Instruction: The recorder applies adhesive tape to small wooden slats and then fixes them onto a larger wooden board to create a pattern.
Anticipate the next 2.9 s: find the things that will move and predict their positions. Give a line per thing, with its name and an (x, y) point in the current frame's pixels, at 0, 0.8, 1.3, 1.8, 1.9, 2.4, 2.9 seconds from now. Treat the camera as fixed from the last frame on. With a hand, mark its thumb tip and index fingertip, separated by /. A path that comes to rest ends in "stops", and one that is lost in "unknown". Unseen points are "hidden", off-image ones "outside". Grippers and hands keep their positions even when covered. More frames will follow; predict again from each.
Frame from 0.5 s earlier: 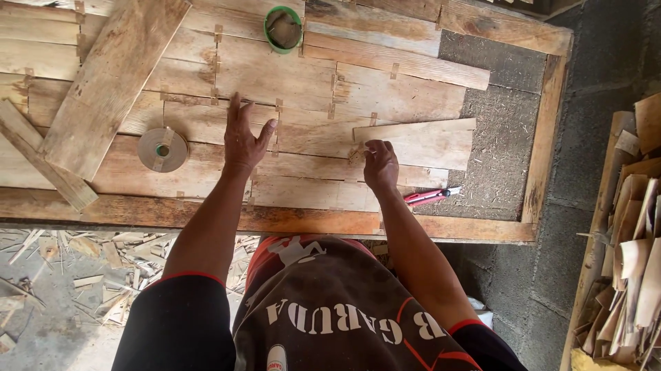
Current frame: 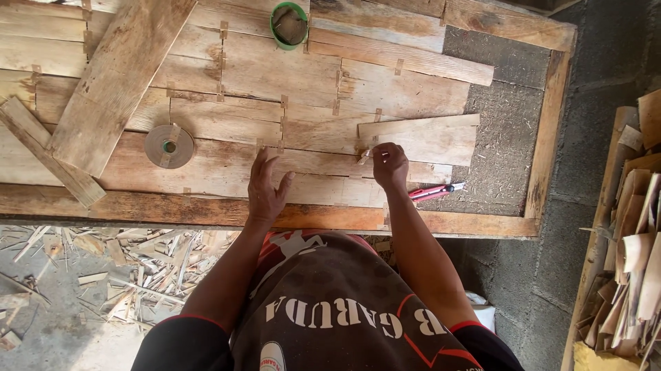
small piece of brown tape: (369, 151) (383, 168) (334, 185) (326, 177) (326, 175) (315, 124) (308, 52)
left hand: (293, 172)/(278, 156) (307, 183)/(301, 174) (332, 191)/(333, 181) (324, 176)/(323, 175) (323, 174)/(322, 172) (310, 121)/(307, 123) (301, 48)/(300, 42)
right hand: (375, 148)/(377, 149) (390, 168)/(395, 152) (344, 184)/(350, 167) (331, 178)/(328, 171) (328, 173)/(327, 170) (321, 126)/(320, 124) (313, 56)/(319, 46)

